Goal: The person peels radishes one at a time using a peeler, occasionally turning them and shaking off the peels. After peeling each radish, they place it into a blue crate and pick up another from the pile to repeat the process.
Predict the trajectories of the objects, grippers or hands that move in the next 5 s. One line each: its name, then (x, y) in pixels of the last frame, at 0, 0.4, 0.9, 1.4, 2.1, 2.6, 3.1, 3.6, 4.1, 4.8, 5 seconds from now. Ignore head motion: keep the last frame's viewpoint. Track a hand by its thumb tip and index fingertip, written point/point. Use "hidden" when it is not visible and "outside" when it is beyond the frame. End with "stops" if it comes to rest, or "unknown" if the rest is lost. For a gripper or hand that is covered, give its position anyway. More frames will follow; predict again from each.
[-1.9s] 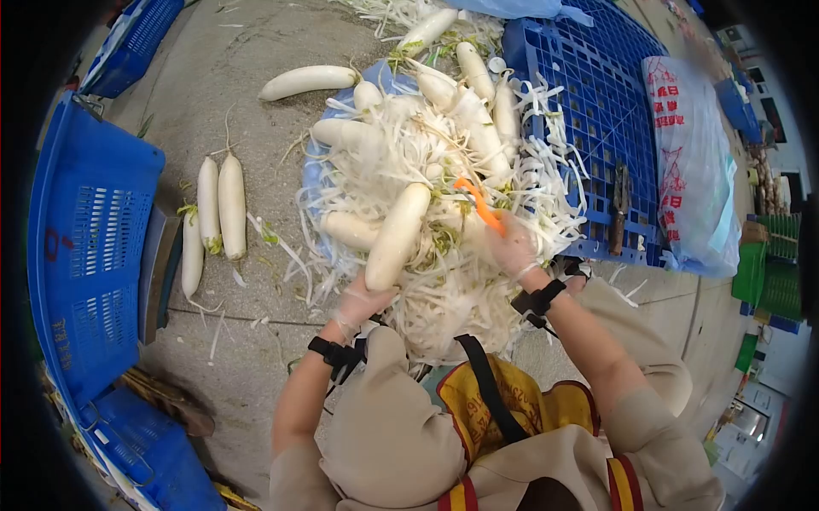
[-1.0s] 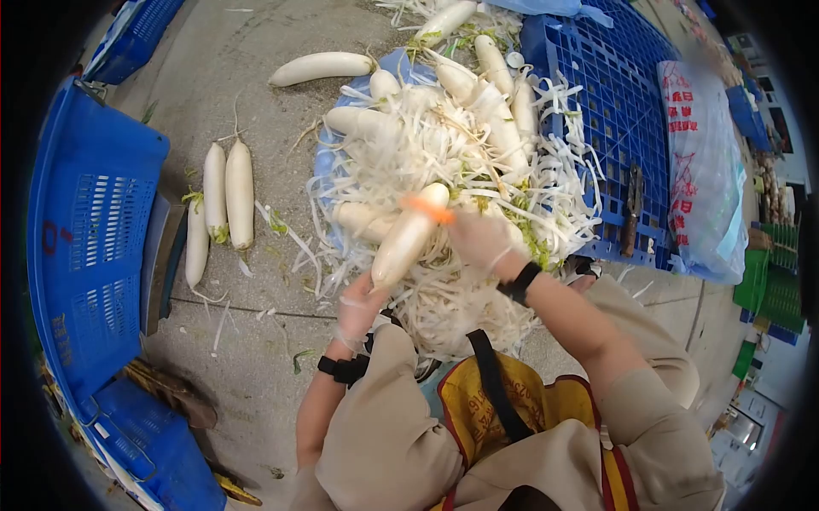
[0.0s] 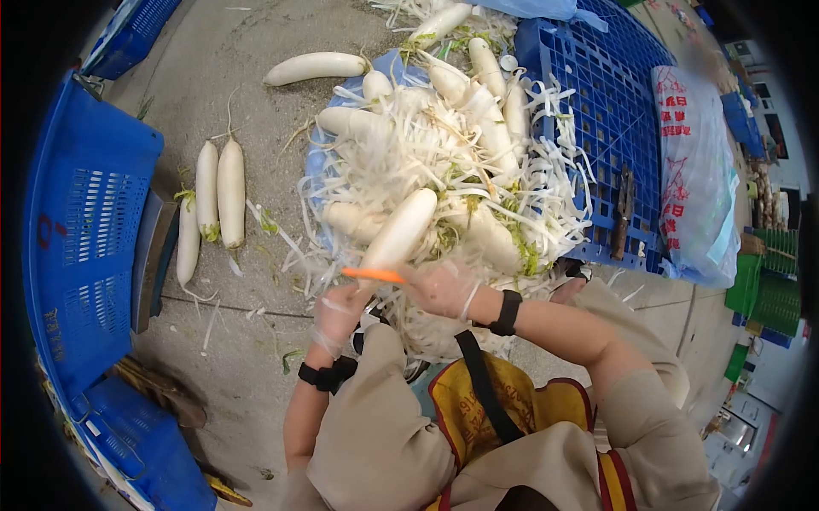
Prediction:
orange peeler: (375, 275) (386, 260) (442, 192) (379, 271) (377, 274) (433, 197) (419, 207) (402, 231) (436, 196) (446, 199) (443, 199)
white radish with thin root: (399, 236) (399, 241) (399, 238) (402, 237) (393, 238) (390, 241) (390, 242) (380, 248) (387, 246) stops
left hand: (369, 294)/(364, 297) (361, 298)/(358, 295) (357, 291)/(352, 289) (353, 297)/(356, 276) (356, 288)/(353, 296) (357, 289)/(351, 296) (354, 286)/(348, 289) (342, 298)/(342, 297) (348, 301)/(343, 301) (351, 297)/(347, 287) (348, 286)/(342, 281)
right hand: (412, 271)/(411, 255) (413, 272)/(413, 263) (452, 216)/(455, 213) (417, 261)/(428, 255) (415, 272)/(415, 257) (440, 231)/(443, 224) (436, 227)/(439, 222) (424, 249)/(429, 248) (444, 219)/(450, 221) (455, 216)/(462, 215) (456, 220)/(462, 219)

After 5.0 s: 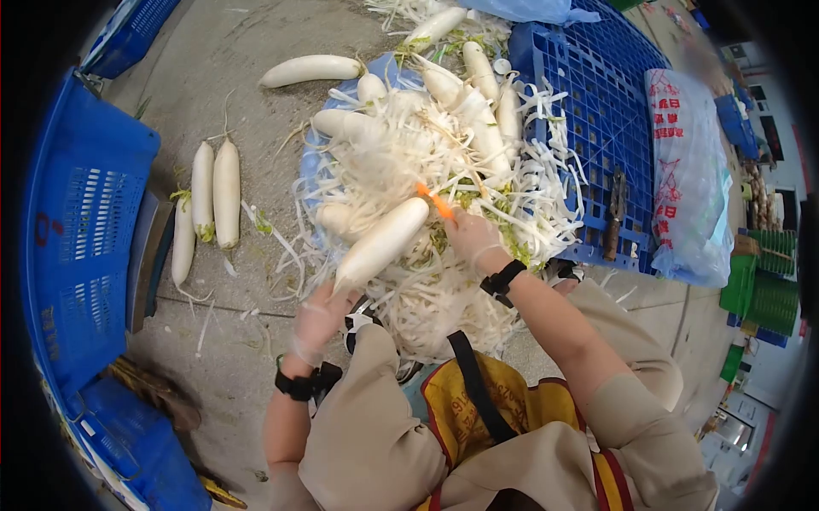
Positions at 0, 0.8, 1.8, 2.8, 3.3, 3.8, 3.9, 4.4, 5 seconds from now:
orange peeler: (435, 201) (403, 229) (370, 276) (428, 204) (383, 256) (433, 198) (405, 204) (379, 201) (383, 202)
white radish with thin root: (381, 245) (375, 247) (388, 245) (383, 250) (386, 254) (378, 252) (376, 253) (358, 186) (351, 192)
left hand: (342, 286)/(336, 281) (350, 295)/(356, 299) (354, 302)/(339, 271) (357, 298)/(355, 293) (354, 307)/(350, 286) (336, 302)/(337, 272) (331, 298)/(335, 267) (346, 214)/(351, 219) (350, 171)/(338, 179)
right hand: (448, 221)/(454, 220) (419, 247)/(422, 248) (396, 292)/(402, 284) (436, 224)/(443, 227) (411, 271)/(417, 269) (450, 220)/(456, 226) (427, 221)/(426, 212) (401, 218)/(399, 215) (399, 229)/(386, 216)

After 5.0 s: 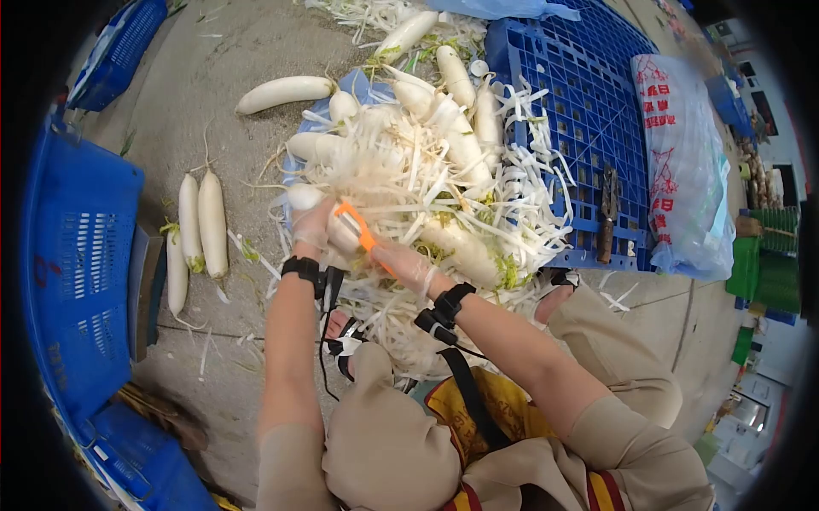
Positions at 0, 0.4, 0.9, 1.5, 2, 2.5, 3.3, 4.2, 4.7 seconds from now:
orange peeler: (357, 227) (430, 226) (601, 498) (713, 424) (700, 299) outside (706, 341) (451, 434) (565, 247)
white radish with thin root: (328, 217) (283, 236) outside outside outside outside outside outside (76, 370)
left hand: (327, 195)/(317, 202) (255, 224)/(281, 205) outside/(495, 483) outside outside/(419, 510) unknown
right hand: (374, 254)/(363, 240) (453, 258)/(448, 252) (627, 477)/(633, 445) (662, 441)/(669, 397) (666, 359)/(642, 313) (557, 507)/(553, 470) (655, 405)/(629, 346) (503, 459)/(478, 402) (587, 298)/(569, 279)

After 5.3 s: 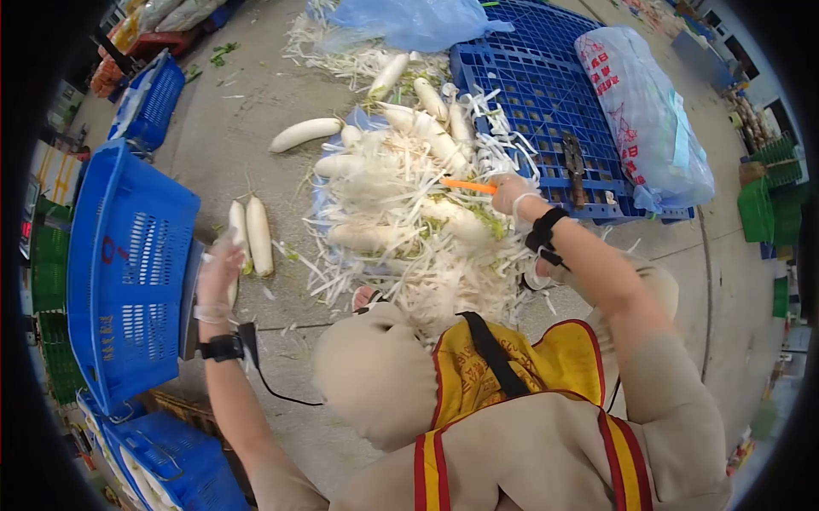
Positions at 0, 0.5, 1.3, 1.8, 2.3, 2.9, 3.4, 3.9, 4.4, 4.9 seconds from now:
orange peeler: (470, 187) (449, 235) (463, 222) (390, 215) (383, 206) (393, 210) (394, 230) (400, 229) (387, 251) (461, 178)
thick speckled white radish with long root: (458, 218) (443, 227) (422, 229) (369, 230) (370, 235) (376, 242) (332, 259) (317, 259) (329, 250) (345, 241)
long white radish: (371, 238) (371, 238) (371, 238) (371, 238) (371, 238) (371, 238) (371, 238) (394, 246) (393, 246) (452, 193)
left hand: (225, 241)/(230, 235) (362, 250)/(365, 249) (381, 222)/(384, 210) (370, 242)/(351, 216) (366, 256)/(359, 221) (374, 270)/(355, 243) (351, 268)/(327, 249) (324, 267)/(310, 258) (333, 253)/(316, 242) (355, 255)/(327, 235)
right hand: (491, 197)/(488, 190) (451, 243)/(471, 244) (461, 251)/(476, 256) (395, 229)/(399, 228) (381, 221)/(387, 228) (400, 222)/(403, 222) (406, 235)/(406, 235) (410, 244)/(413, 247) (400, 263)/(416, 253) (454, 196)/(462, 194)

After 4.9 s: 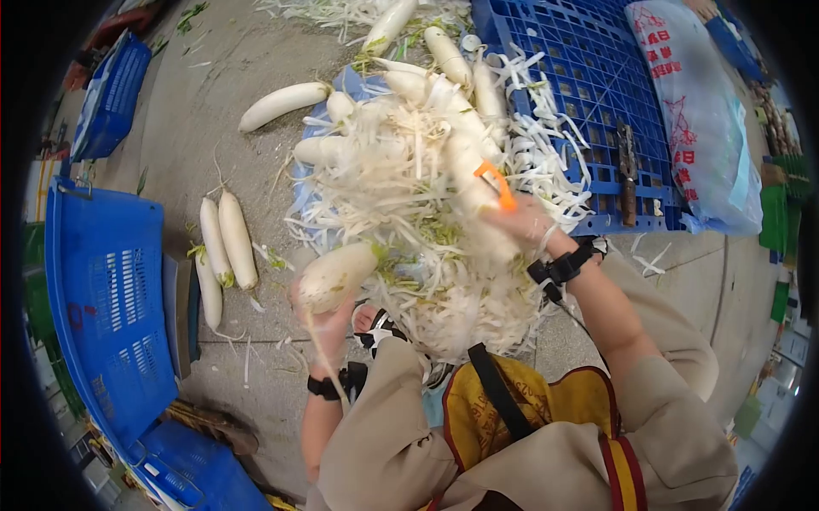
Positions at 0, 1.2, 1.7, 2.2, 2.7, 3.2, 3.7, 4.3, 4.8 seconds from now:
orange peeler: (496, 187) (385, 246) (358, 266) (347, 296) (379, 237) (382, 237) (374, 238) (362, 263) (352, 278)
thick speckled white radish with long root: (337, 275) (350, 292) (342, 300) (351, 295) (355, 292) (347, 287) (347, 285) stops
left hand: (351, 294)/(313, 269) (362, 324)/(330, 299) (355, 325)/(322, 305) (361, 334)/(329, 306) (359, 328)/(331, 307) (346, 321)/(331, 304) (356, 315)/(334, 292) (361, 307)/(335, 285) (356, 301)/(336, 284)
right hand: (486, 217)/(495, 205) (385, 264)/(393, 265) (374, 282)/(381, 278) (373, 312)/(375, 304) (387, 249)/(394, 251) (397, 246)/(407, 246) (385, 261)/(389, 257) (383, 280)/(382, 270) (376, 297)/(376, 290)

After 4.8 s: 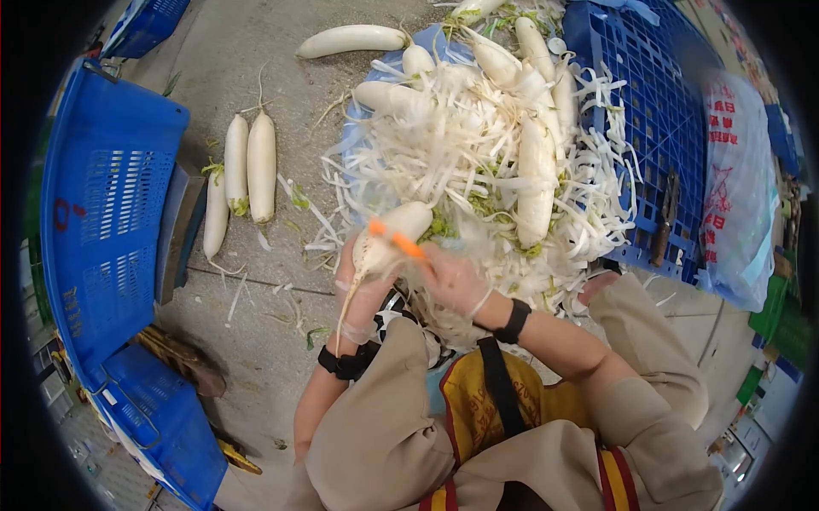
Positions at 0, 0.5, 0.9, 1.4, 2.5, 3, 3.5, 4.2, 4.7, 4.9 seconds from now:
orange peeler: (397, 239) (407, 219) (375, 276) (436, 209) (429, 208) (419, 225) (424, 215) (394, 263) (396, 250) (410, 223)
thick speckled white radish with long root: (390, 239) (395, 243) (396, 243) (386, 254) (394, 257) stops
left hand: (398, 264)/(378, 240) (400, 266)/(381, 237) (397, 275)/(376, 241) (381, 296)/(359, 268) (393, 299)/(367, 259) (393, 301)/(365, 257) (391, 298)/(363, 254) (406, 295)/(380, 252) (404, 290)/(380, 251) (402, 287)/(382, 248)
right hand: (419, 265)/(419, 258) (426, 241)/(436, 236) (410, 288)/(418, 276) (437, 230)/(441, 233) (443, 232)/(447, 234) (436, 236)/(442, 236) (438, 232)/(443, 235) (416, 283)/(422, 276) (421, 264)/(431, 256) (423, 253)/(431, 247)

